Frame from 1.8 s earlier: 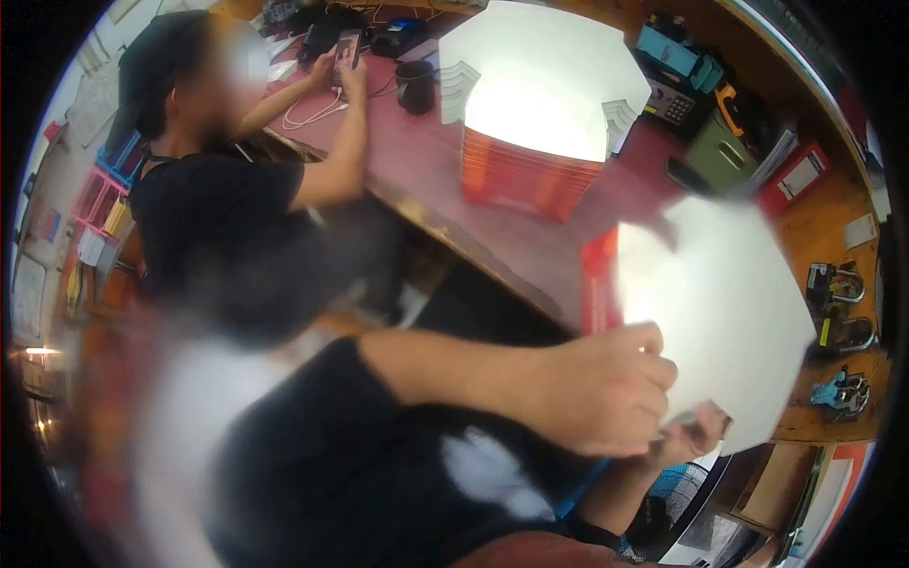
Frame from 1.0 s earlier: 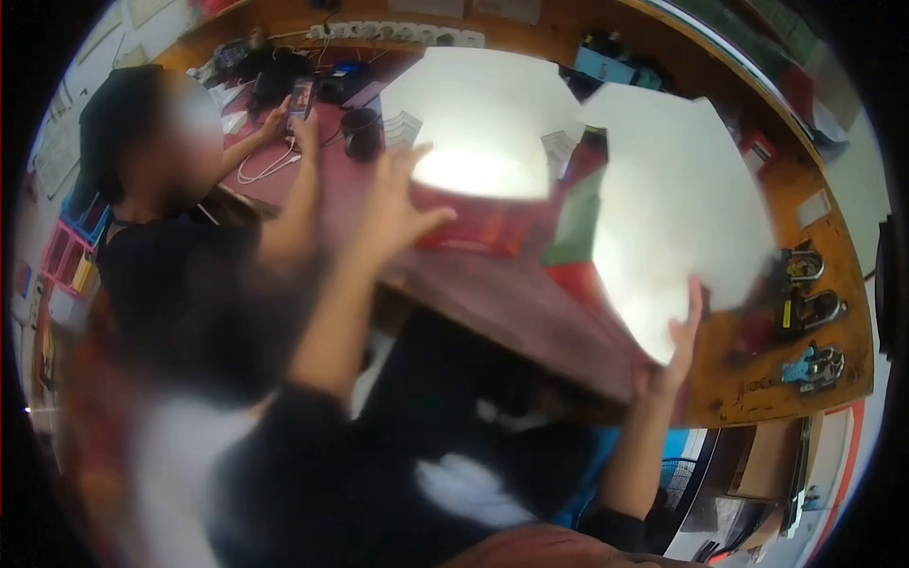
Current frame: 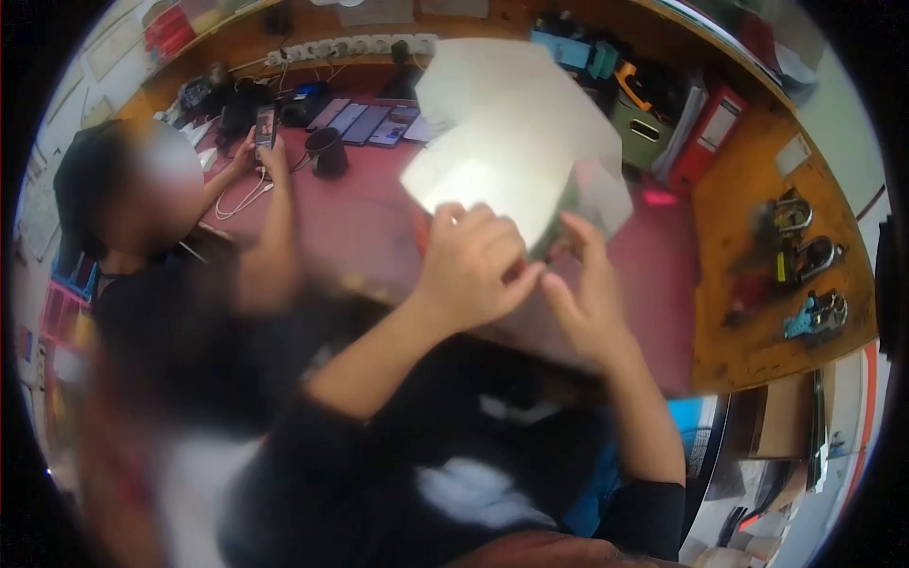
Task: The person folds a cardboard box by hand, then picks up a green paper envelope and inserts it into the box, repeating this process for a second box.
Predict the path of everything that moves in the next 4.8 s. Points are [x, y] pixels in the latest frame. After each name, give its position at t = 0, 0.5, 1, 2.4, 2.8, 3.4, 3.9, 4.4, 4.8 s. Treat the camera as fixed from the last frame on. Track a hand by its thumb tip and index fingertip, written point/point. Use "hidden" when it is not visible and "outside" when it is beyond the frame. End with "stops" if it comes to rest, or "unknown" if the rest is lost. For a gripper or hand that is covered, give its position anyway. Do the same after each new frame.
red and green paper food box: [511, 156] [538, 162] [537, 157] [670, 189] [644, 110] stops
stack of nested red paper boxes: [513, 286] [533, 292] [510, 275] [640, 283] [656, 269] stops
red and green paper food box: hidden hidden hidden [826, 416] [838, 409] [852, 153] [638, 118] [651, 142] [619, 137]
left hand: [525, 272]/[514, 255] [535, 247]/[513, 245] [556, 228]/[529, 223] [611, 248]/[608, 201] [646, 133]/[637, 89] [642, 231]/[657, 219] [608, 214]/[619, 209] [593, 200]/[590, 212] [555, 175]/[547, 195]
right hand: [537, 279]/[559, 213] [545, 275]/[545, 265] [583, 247]/[578, 219] [832, 418]/[828, 428] [847, 428]/[848, 432] [871, 312]/[877, 285] [771, 217]/[738, 168] [708, 173]/[737, 173] [665, 172]/[718, 117]

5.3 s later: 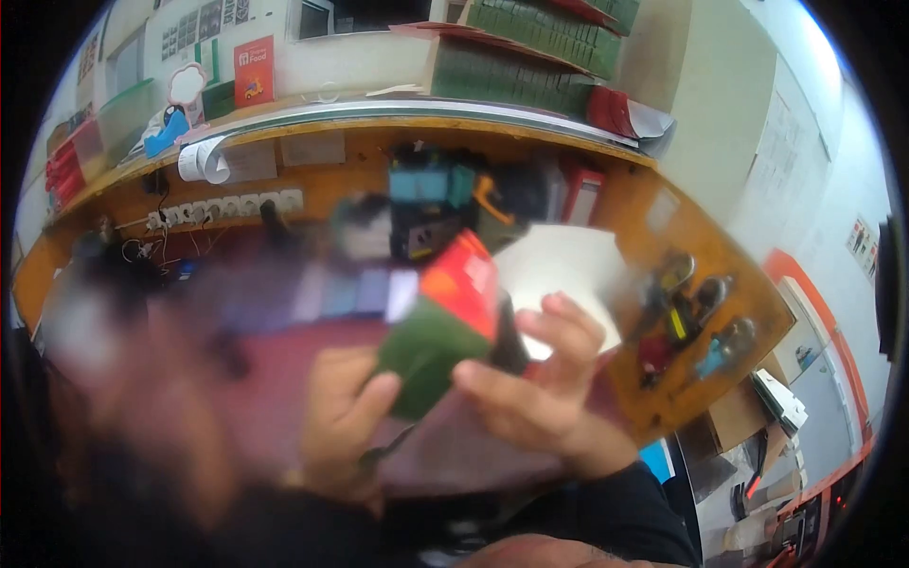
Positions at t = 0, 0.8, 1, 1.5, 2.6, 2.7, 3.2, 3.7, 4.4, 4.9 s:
red and green paper food box: [443, 327] [413, 313] [414, 308] [403, 313] [397, 319] [392, 328] [373, 323] [444, 298] [494, 309] [551, 392]
left hand: [402, 389]/[412, 376] [389, 303]/[419, 299] [420, 302]/[439, 297] [353, 281]/[376, 264] [457, 312]/[475, 306] [455, 310]/[462, 315] [457, 318]/[450, 334] [443, 379]/[441, 378] [500, 413]/[481, 420] [545, 491]/[507, 493]
right hand: [474, 377]/[467, 363] [417, 400]/[422, 361] [431, 368]/[432, 325] [448, 352]/[479, 283] [554, 350]/[506, 306] [529, 337]/[493, 308] [467, 335]/[461, 295] [524, 294]/[525, 258] [570, 371]/[599, 353] [548, 489]/[558, 456]

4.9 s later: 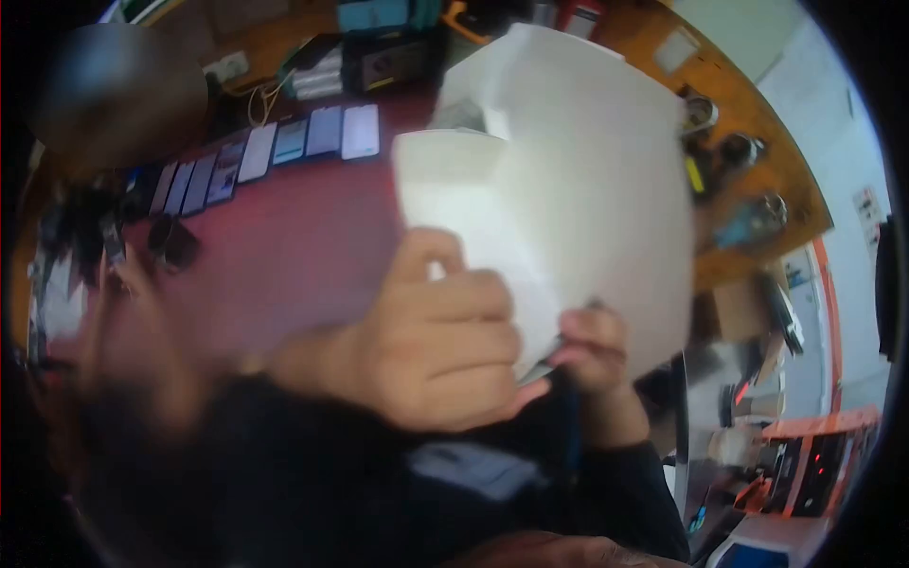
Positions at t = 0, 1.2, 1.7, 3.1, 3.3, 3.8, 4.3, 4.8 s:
stack of nested red paper boxes: hidden [515, 254] [517, 284] [490, 248] [498, 254] [491, 250] [513, 264] [514, 246]
red and green paper food box: [540, 220] [516, 115] [516, 111] [514, 126] [505, 130] [480, 124] [520, 148] [522, 120]
red and green paper food box: hidden hidden hidden hidden hidden hidden [802, 319] [789, 303]
left hand: [532, 380]/[472, 382] [458, 220]/[433, 180] [548, 245]/[534, 238] [538, 136]/[499, 130] [417, 142]/[422, 113] [401, 137]/[406, 118] [474, 229]/[460, 176] [483, 209]/[474, 170]
right hand: [534, 368]/[549, 319] [615, 148]/[608, 116] [578, 249]/[602, 191] [583, 215]/[581, 183] [594, 194]/[590, 162] [558, 172]/[570, 147] [817, 342]/[825, 330] [817, 327]/[815, 323]

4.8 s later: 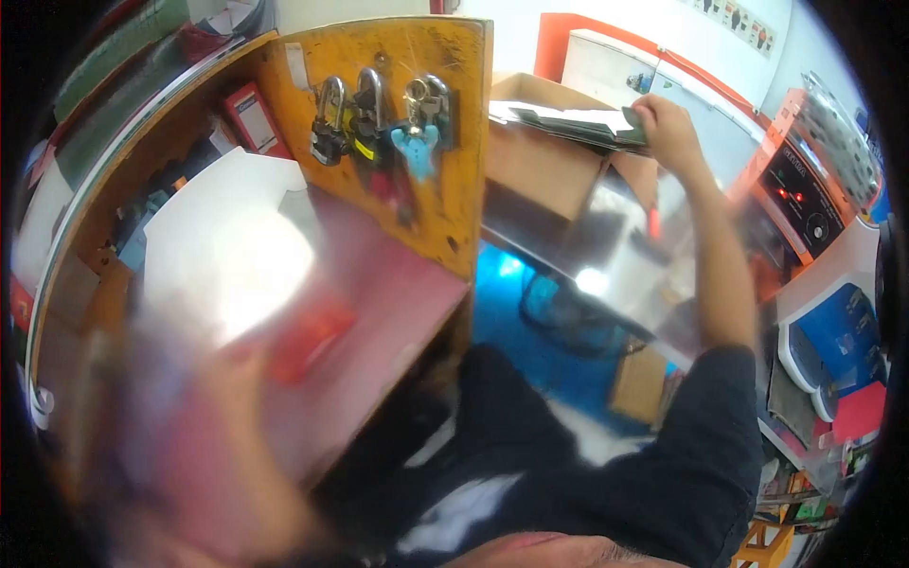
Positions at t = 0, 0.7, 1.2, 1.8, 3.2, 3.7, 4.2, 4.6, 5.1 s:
stack of nested red paper boxes: [305, 338] [278, 330] stops
red and green paper food box: [234, 256] [172, 268] stops
red and green paper food box: [589, 122] [596, 85] [595, 124] [593, 85] [119, 368] [127, 388] [99, 389] [138, 439] [118, 414]
left hand: [256, 341]/[224, 328] outside [239, 493]/outside [203, 522]/outside [176, 462]/[168, 454] [165, 462]/[161, 457] [118, 468]/[120, 439] [124, 483]/[118, 438] [129, 413]/[113, 377]
right hand: [639, 107]/[635, 107] [641, 44]/[645, 40] [629, 124]/[621, 107] [644, 69]/[636, 53] [174, 404]/[169, 398] [158, 440]/[125, 402] [169, 438]/[149, 453] [208, 483]/[170, 465] [175, 433]/[134, 405]

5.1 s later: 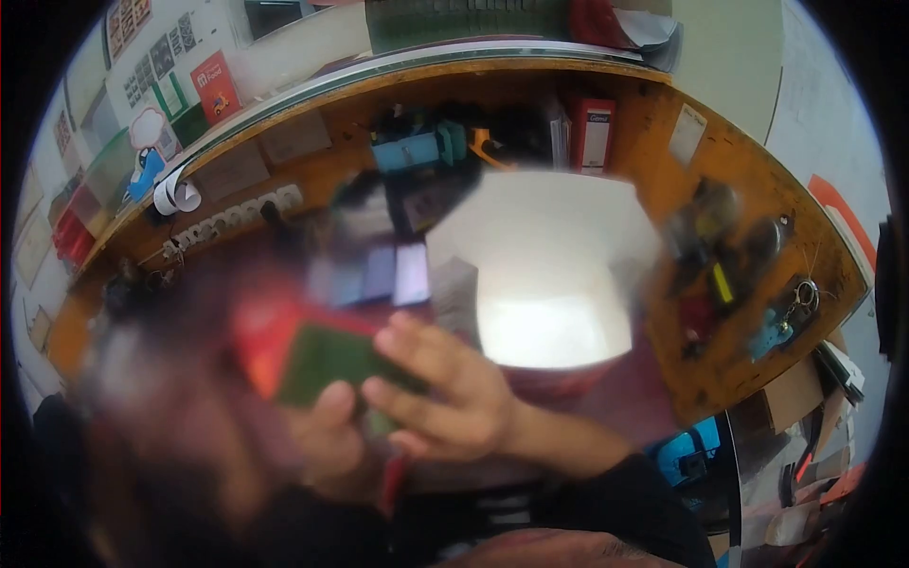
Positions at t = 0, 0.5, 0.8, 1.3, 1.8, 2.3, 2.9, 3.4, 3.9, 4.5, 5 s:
red and green paper food box: [324, 362] [314, 328] [387, 332] [355, 366] [325, 339] [312, 358] [376, 303] [403, 298] [378, 352] [531, 302] [557, 247]
left hand: [359, 390]/[341, 304] [267, 342]/[280, 282] [443, 414]/[440, 343] [332, 347]/[367, 317] [361, 357]/[365, 332] [358, 350]/[386, 326] [368, 440]/[378, 411] [381, 430]/[347, 421] [419, 491]/[376, 490] [564, 458]/[536, 462] [515, 373]/[481, 311]
right hand: [393, 429]/[373, 383] [404, 436]/[386, 325] [430, 396]/[430, 294] [454, 422]/[413, 361] [405, 379]/[384, 333] [423, 374]/[397, 328] [439, 339]/[412, 287] [422, 393]/[436, 347] [433, 465]/[429, 429] [553, 445]/[588, 345] [646, 268]/[629, 228]

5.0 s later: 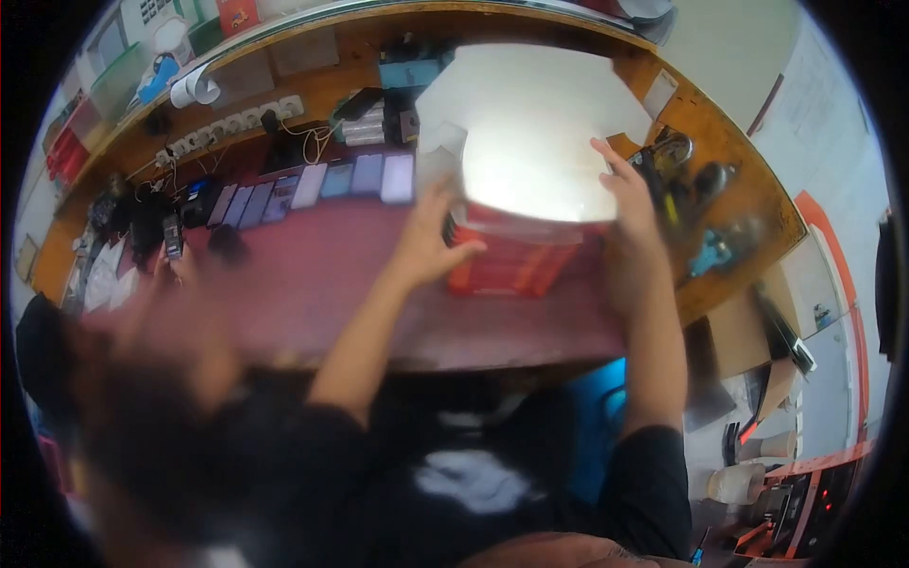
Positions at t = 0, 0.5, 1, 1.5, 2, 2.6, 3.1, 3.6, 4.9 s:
stack of nested red paper boxes: [511, 263] [509, 277] [509, 281] [490, 273] [499, 280] [535, 279] stops
red and green paper food box: [528, 149] [503, 154] [511, 169] [510, 170] [525, 181] stops
red and green paper food box: hidden hidden hidden hidden hidden [802, 315] [787, 325] [792, 306] [467, 355]
left hand: [482, 247]/[459, 192] [497, 242]/[503, 223] [510, 255]/[493, 252] [534, 220]/[509, 219] [463, 213]/[461, 172] [379, 229]/[375, 206] [390, 251]/[388, 240] [376, 259]/[377, 254] [414, 443]/[425, 433]
right hand: [601, 176]/[590, 145] [536, 254]/[549, 188] [526, 268]/[527, 259] [560, 238]/[555, 215] [582, 205]/[571, 187] [791, 329]/[797, 320] [785, 346]/[786, 348] [805, 324]/[805, 328] [499, 435]/[511, 435]

